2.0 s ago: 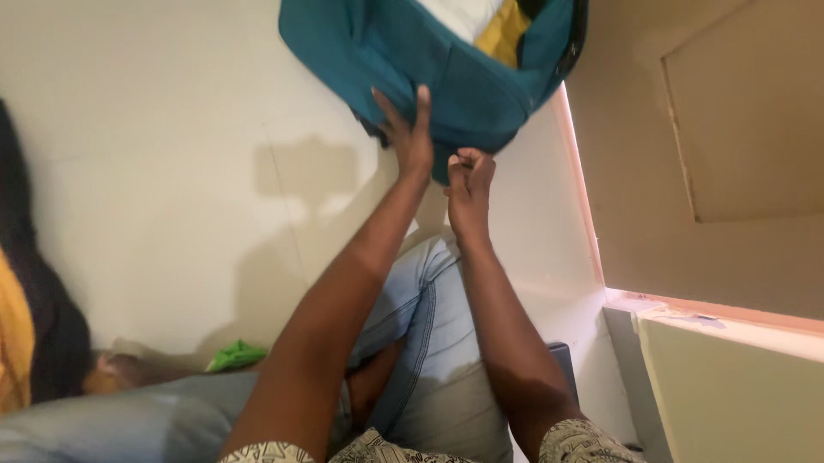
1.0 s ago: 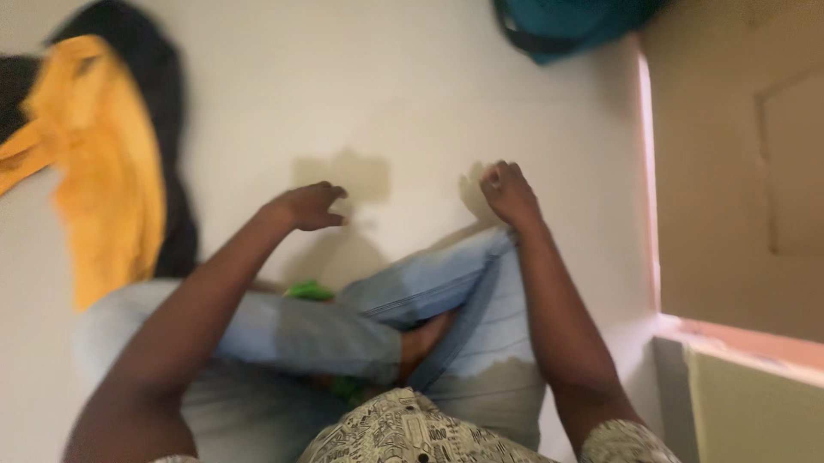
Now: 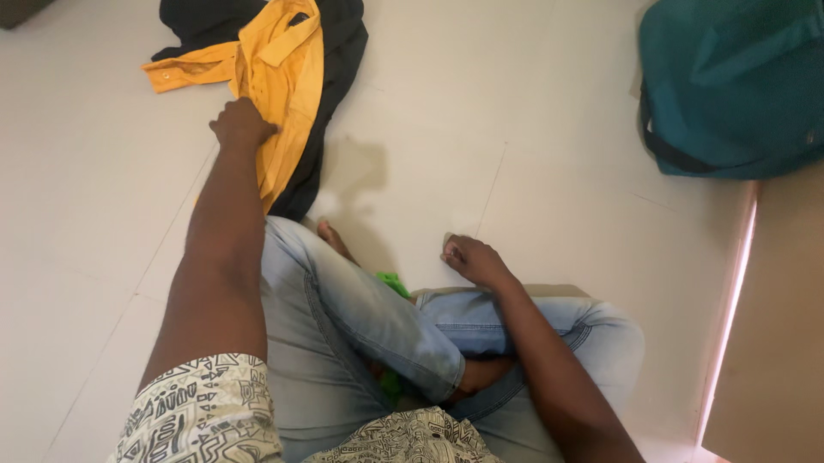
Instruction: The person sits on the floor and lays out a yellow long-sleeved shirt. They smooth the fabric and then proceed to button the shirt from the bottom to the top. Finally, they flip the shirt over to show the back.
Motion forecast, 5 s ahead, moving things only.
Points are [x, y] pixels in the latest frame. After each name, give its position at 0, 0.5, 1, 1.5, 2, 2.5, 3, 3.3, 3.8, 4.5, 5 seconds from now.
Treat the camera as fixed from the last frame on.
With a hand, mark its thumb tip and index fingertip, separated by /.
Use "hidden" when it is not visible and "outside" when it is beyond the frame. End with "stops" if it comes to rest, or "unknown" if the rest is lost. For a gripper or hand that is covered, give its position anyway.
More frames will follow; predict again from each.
yellow long-sleeved shirt: [277, 96] [293, 120] [462, 281] outside [517, 225] [501, 182] [510, 181] [502, 173] [510, 177] [523, 166] [547, 142]
left hand: [275, 128]/[242, 100] [300, 87]/[284, 45] [431, 287]/[444, 229] [461, 305]/[488, 274] [457, 263]/[429, 216] [458, 254]/[451, 225] [445, 208]/[436, 196] [469, 238]/[478, 215] [475, 210]/[477, 206] [469, 223]/[478, 197] [307, 147]/[298, 119]
right hand: [444, 258]/[450, 256] [447, 236]/[446, 229] [566, 224]/[556, 201] [662, 333]/[738, 260] [602, 102]/[639, 80] [490, 222]/[500, 220] [539, 202]/[527, 191] [482, 215]/[497, 207] [501, 206]/[478, 204] [522, 201]/[503, 198] [550, 198]/[578, 185]

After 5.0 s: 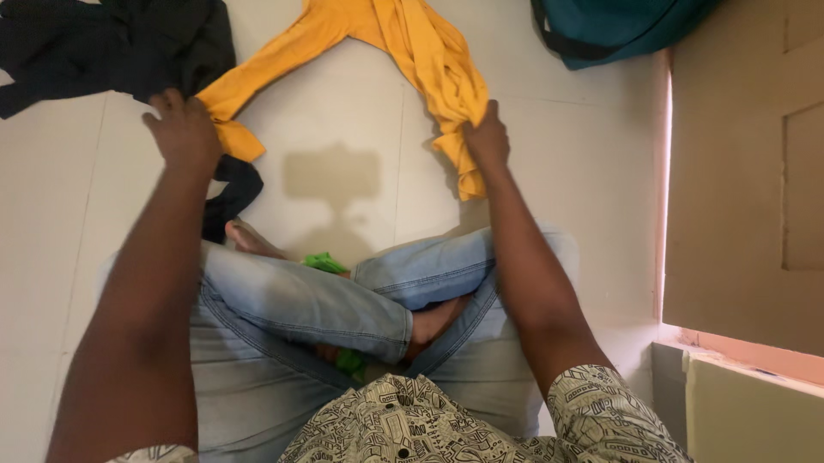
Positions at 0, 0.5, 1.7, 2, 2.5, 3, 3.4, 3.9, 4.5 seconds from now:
yellow long-sleeved shirt: [412, 51] [379, 87] [385, 96] [406, 114] [400, 118] [391, 118] [379, 101] [376, 78] [392, 97]
left hand: [211, 137]/[191, 110] [378, 153]/[376, 160] [348, 162]/[356, 142] [381, 171]/[387, 163] [389, 139]/[410, 142] [349, 130]/[335, 135] [320, 79]/[301, 50] [331, 76]/[309, 54] [372, 126]/[385, 133]
right hand: [464, 123]/[487, 104] [406, 160]/[400, 154] [510, 118]/[521, 108] [415, 155]/[432, 143] [422, 139]/[413, 136] [453, 133]/[456, 126] [451, 95]/[462, 76] [446, 70]/[451, 73] [411, 132]/[402, 133]

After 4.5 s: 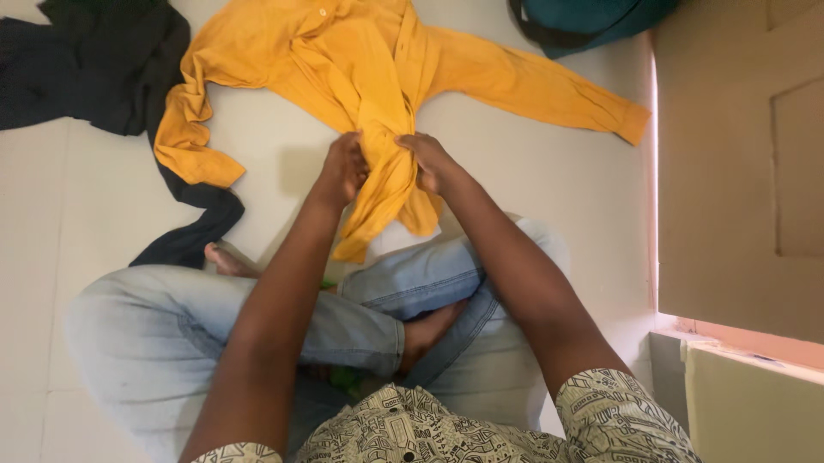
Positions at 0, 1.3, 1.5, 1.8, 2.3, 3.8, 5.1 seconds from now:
yellow long-sleeved shirt: [376, 103] [360, 136] [355, 145] [358, 139] [348, 136] hidden [369, 139]
left hand: [358, 135]/[371, 140] [328, 218]/[313, 188] [325, 186]/[310, 178] [350, 63]/[335, 26] [324, 35]/[307, 48] unknown
right hand: [399, 139]/[390, 139] [413, 214]/[401, 177] [413, 181]/[403, 174] [397, 139]/[393, 107] [389, 147]/[394, 113] [434, 98]/[437, 100] [494, 180]/[507, 170]

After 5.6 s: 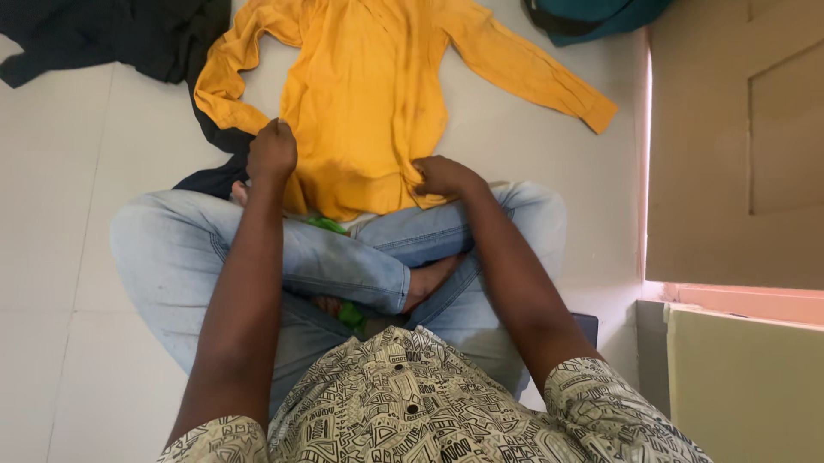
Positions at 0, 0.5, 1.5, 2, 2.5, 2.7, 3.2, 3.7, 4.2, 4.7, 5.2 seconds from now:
yellow long-sleeved shirt: [363, 93] [376, 87] [389, 80] [389, 85] [382, 86] [380, 83] [369, 85] [364, 93] [361, 83] [380, 65] [369, 65]
left hand: [283, 126]/[280, 123] [285, 117]/[290, 122] [361, 158]/[348, 159] [362, 151]/[356, 156] [336, 140]/[335, 143] [333, 133]/[329, 141] [301, 115]/[296, 114] [311, 139]/[292, 101] [319, 126]/[297, 109] outside outside
right hand: [414, 183]/[419, 158] [445, 130]/[444, 118] [384, 144]/[394, 136] [372, 169]/[379, 156] [397, 139]/[401, 137] [391, 134]/[393, 130] [412, 121]/[409, 117] [404, 150]/[418, 108] [406, 142]/[421, 115] [383, 152]/[400, 144] [376, 144]/[393, 143]

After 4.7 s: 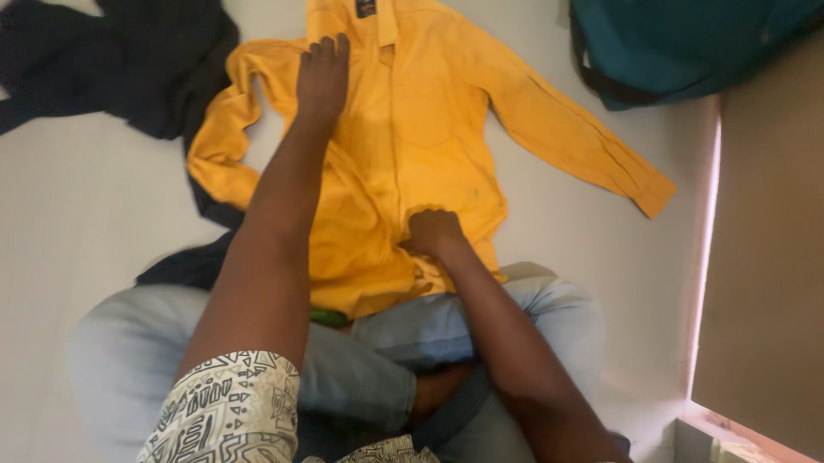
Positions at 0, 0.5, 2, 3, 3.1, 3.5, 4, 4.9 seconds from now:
yellow long-sleeved shirt: [399, 148] [387, 149] [399, 155] [405, 187] [403, 185] [401, 199] [401, 189] [400, 172]
left hand: [336, 69]/[338, 40] [338, 50]/[321, 32] unknown
right hand: [397, 247]/[417, 233] [390, 242]/[409, 234] [489, 196]/[496, 196] [551, 217]/[565, 223] [561, 208]/[572, 213] [528, 203]/[538, 201] [511, 247]/[512, 240] [497, 210]/[506, 195]

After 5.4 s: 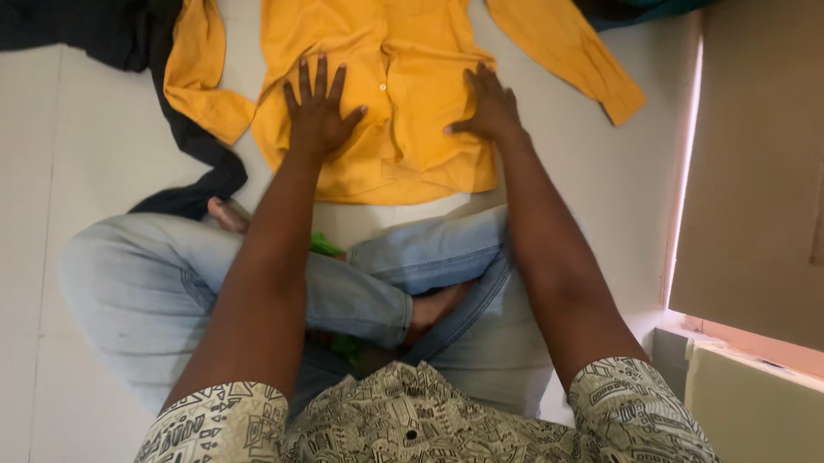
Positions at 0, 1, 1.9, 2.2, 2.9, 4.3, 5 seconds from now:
yellow long-sleeved shirt: [380, 71] [381, 91] [389, 82] [383, 86] [388, 95] [379, 96] [375, 92]
left hand: [364, 113]/[341, 68] [302, 158]/[292, 166] [320, 173]/[305, 188] [292, 180]/[275, 186] [390, 218]/[391, 202] [383, 233]/[380, 228] [342, 217]/[314, 146]
right hand: [451, 129]/[472, 72] [464, 130]/[466, 123] [413, 159]/[422, 155] [416, 155]/[425, 150] [453, 179]/[454, 158] [445, 177]/[440, 158] [427, 199]/[447, 130]

